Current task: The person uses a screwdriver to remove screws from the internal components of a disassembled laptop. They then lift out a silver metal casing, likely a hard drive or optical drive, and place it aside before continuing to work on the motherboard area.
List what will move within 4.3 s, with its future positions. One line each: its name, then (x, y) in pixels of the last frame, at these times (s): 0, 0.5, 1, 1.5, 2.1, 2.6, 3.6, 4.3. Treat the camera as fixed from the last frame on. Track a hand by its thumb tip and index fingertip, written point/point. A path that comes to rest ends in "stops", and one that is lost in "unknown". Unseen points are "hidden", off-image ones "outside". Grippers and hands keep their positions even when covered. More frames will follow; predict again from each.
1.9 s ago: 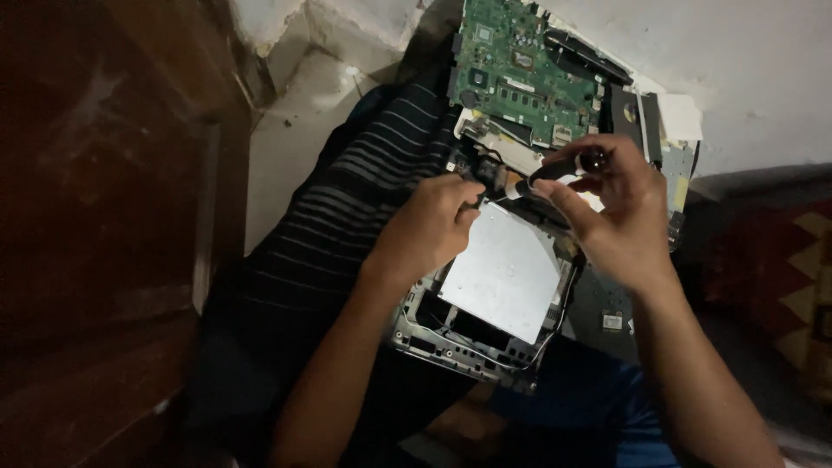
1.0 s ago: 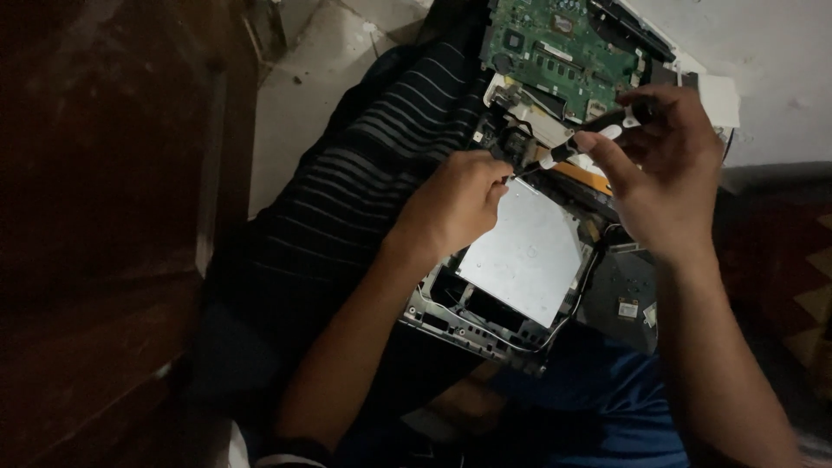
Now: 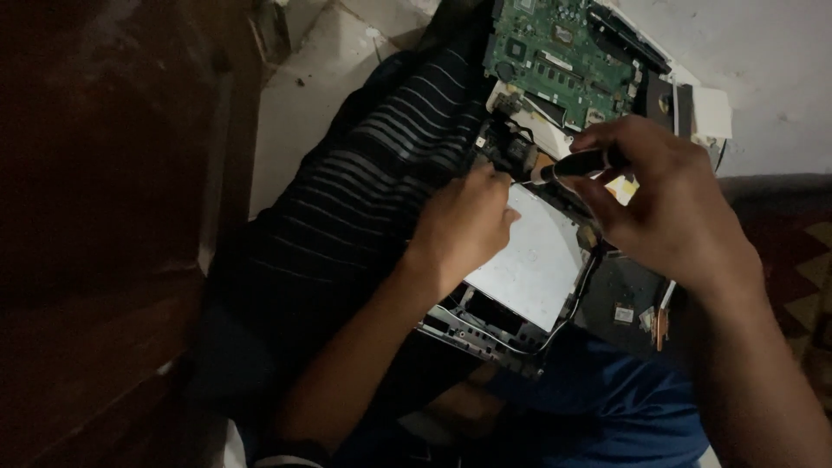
left hand: (515, 215)/(500, 207) (534, 244)/(499, 191) (529, 235)/(502, 188) stops
right hand: (574, 192)/(578, 148) (577, 189)/(584, 152) (562, 196)/(576, 157) (557, 195)/(575, 136) (564, 180)/(592, 125) (562, 190)/(586, 116) (573, 202)/(573, 122) (560, 192)/(592, 109)

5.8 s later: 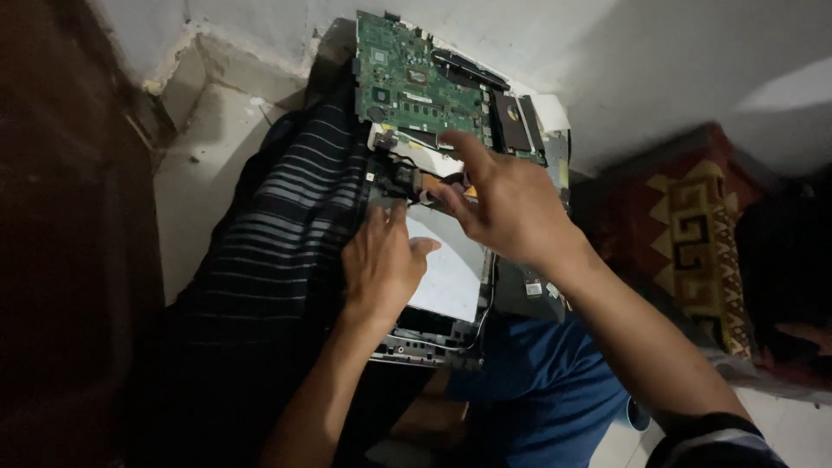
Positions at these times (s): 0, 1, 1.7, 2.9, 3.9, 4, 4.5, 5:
right hand: (443, 193)/(446, 141) (454, 207)/(447, 148) (453, 207)/(435, 141) (442, 195)/(437, 146) (452, 208)/(440, 186) (451, 206)/(443, 189) (442, 194)/(456, 182) (444, 208)/(442, 186)

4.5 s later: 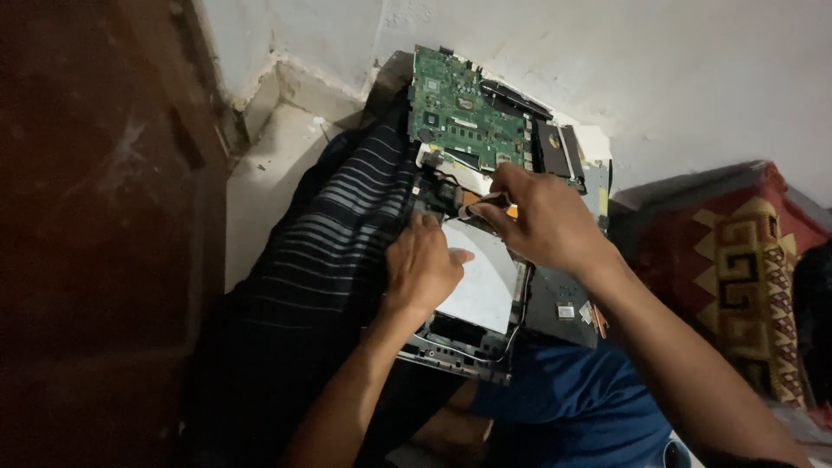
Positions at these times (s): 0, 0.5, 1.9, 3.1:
right hand: (482, 208)/(495, 199) (483, 221)/(482, 201) (481, 212)/(482, 200) (477, 215)/(468, 204)

